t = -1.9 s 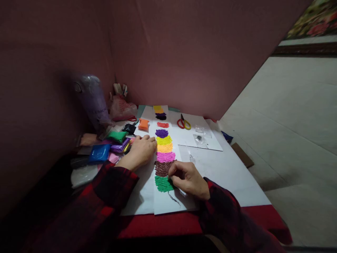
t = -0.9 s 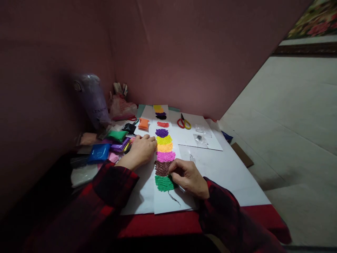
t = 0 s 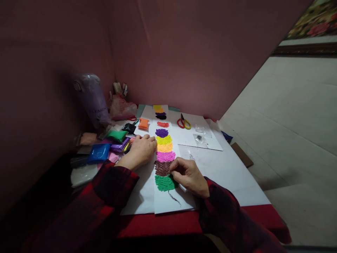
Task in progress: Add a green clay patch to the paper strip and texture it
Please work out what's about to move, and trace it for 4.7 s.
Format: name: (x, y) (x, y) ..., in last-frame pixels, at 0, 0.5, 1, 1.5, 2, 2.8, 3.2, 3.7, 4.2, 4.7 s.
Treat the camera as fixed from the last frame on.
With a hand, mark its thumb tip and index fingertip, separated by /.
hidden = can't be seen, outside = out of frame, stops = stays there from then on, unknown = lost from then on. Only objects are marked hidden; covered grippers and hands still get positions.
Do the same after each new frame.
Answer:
thin toothpick: (170, 174) (169, 175) (171, 161) (168, 160) (168, 160) (167, 162) (167, 162) (168, 163) (169, 171) (170, 169)
right hand: (174, 173)/(171, 174) (174, 174)/(170, 175) (175, 159)/(172, 160) (172, 158)/(169, 158) (172, 159)/(168, 159) (172, 160)/(168, 161) (172, 161)/(167, 161) (172, 162)/(168, 162) (174, 169)/(170, 170) (173, 168)/(170, 169)

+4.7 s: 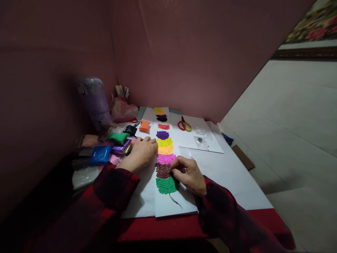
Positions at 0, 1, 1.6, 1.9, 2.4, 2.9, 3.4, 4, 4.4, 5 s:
white paper strip with multicolored clay feather: (167, 167) (167, 167) (167, 167) (167, 167) (167, 167) (167, 167) (167, 167) (167, 167) (167, 167) (177, 159)
thin toothpick: (171, 171) (170, 176) (170, 176) (171, 176) (170, 176) (173, 169) (194, 147) hidden hidden hidden
left hand: (156, 148)/(156, 150) (156, 148)/(156, 150) (156, 148)/(156, 150) (156, 148)/(156, 150) (156, 149)/(156, 150) (156, 149)/(155, 151) (156, 146)/(156, 148) (150, 141)/(152, 144) (152, 146)/(153, 148) (167, 142)/(161, 148)
right hand: (174, 170)/(171, 172) (175, 175)/(170, 176) (175, 175)/(171, 177) (176, 175)/(172, 177) (176, 175)/(172, 176) (177, 169)/(175, 169) (198, 145)/(195, 144) (197, 147)/(195, 151) (186, 154)/(185, 153) (187, 149)/(187, 145)

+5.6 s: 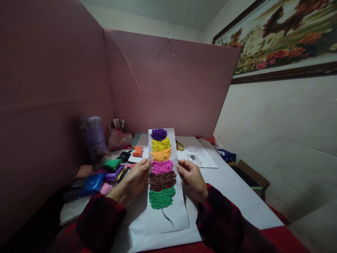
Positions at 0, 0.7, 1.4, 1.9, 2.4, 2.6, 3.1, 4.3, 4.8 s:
right hand: (174, 164)/(174, 165) (175, 165)/(173, 164) (174, 165)/(176, 168) (174, 165)/(176, 168) (174, 165)/(176, 168) (174, 165)/(176, 168) (174, 166)/(176, 167) (175, 165)/(175, 168) (190, 157)/(190, 161)

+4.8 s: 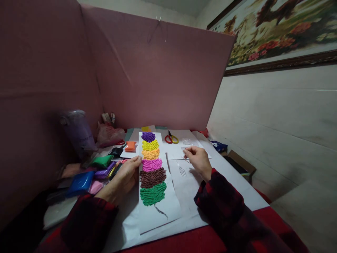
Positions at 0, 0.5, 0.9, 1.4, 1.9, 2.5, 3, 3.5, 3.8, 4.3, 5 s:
white paper strip with multicolored clay feather: (154, 171) (154, 174) (156, 177) (158, 179) stops
clear plastic sculpting tool: hidden (181, 164) (180, 174) (181, 177) (180, 179) (179, 181) (179, 182) (180, 182) (182, 181) (185, 176) (182, 178)
left hand: (147, 159)/(150, 155) (149, 161)/(150, 158) (151, 162)/(152, 165) (148, 164)/(147, 172) (148, 165)/(147, 173) (147, 165)/(148, 173) stops
right hand: (184, 150)/(184, 154) (179, 160)/(178, 162) (167, 180)/(172, 181) (174, 187)/(172, 185) (174, 190)/(172, 188) (172, 191)/(170, 191) (173, 192)/(170, 192) (176, 193)/(171, 191) (179, 190)/(173, 188) (176, 184)/(176, 182) (176, 188)/(173, 186)

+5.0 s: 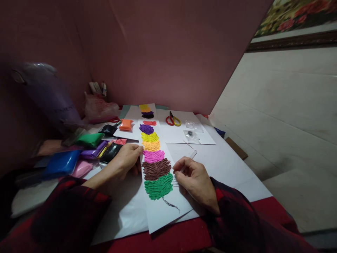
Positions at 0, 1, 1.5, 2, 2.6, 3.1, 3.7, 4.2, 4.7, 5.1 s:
right hand: (177, 174)/(174, 172) (181, 173)/(177, 170) (177, 178)/(173, 176) (176, 179)/(172, 177) (180, 179)/(173, 179) (180, 178)/(175, 176) (176, 178)/(172, 177) (178, 179)/(172, 179) (181, 177)/(177, 176) (179, 181)/(175, 179)

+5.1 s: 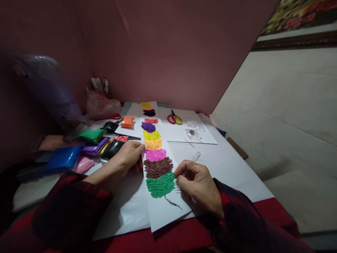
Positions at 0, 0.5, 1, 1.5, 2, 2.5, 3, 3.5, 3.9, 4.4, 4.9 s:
clear plastic sculpting tool: (187, 167) (186, 168) (188, 165) (192, 161) (193, 162) (200, 161) (196, 160) (196, 158) (196, 157) (194, 156) (192, 152)
right hand: (180, 179)/(176, 178) (182, 178)/(175, 178) (181, 176)/(177, 175) (180, 165)/(178, 166) (179, 163)/(179, 164) (183, 158)/(180, 159) (180, 161)/(177, 160) (181, 161)/(179, 160) (181, 160)/(179, 159) (180, 158)/(179, 157) (180, 155)/(179, 154)

